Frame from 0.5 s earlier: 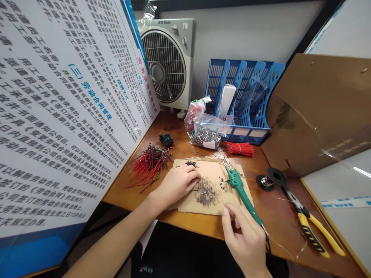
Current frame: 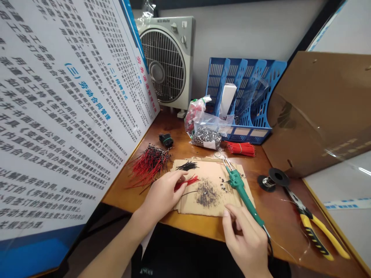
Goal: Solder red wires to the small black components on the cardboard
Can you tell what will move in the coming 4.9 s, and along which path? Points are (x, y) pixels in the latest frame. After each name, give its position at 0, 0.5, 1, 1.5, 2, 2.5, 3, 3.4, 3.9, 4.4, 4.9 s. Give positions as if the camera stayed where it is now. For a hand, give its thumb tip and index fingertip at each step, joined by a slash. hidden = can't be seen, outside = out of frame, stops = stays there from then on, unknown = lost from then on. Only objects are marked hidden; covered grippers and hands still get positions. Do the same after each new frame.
left hand: (184, 183)/(188, 176) (184, 182)/(189, 174) (187, 183)/(191, 173) (185, 183)/(189, 175) (164, 201)/(167, 190) (168, 201)/(172, 192) (168, 202)/(173, 194) (167, 196)/(170, 188) (166, 197)/(170, 190) (171, 193)/(174, 185) (188, 182)/(192, 178)

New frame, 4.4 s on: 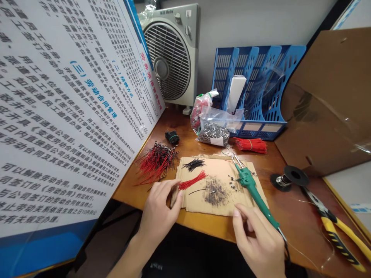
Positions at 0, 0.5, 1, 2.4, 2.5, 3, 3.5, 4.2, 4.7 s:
green soldering iron: (250, 185) (250, 185) (250, 185) (250, 185) (250, 185) (250, 185) (250, 185) (255, 187) (245, 204)
left hand: (179, 190)/(181, 182) (195, 179)/(200, 175) (195, 178)/(201, 176) (196, 178)/(199, 178) (196, 177)/(198, 179) (197, 177)/(199, 178) (198, 176)/(200, 174) (250, 225)/(246, 213) (256, 202)/(245, 202)
right hand: (237, 210)/(234, 209) (238, 210)/(235, 208) (238, 209)/(235, 207) (237, 210)/(234, 207) (237, 209)/(234, 207) (237, 209)/(234, 207) (247, 208)/(244, 207) (259, 200)/(261, 193) (261, 223)/(265, 213)

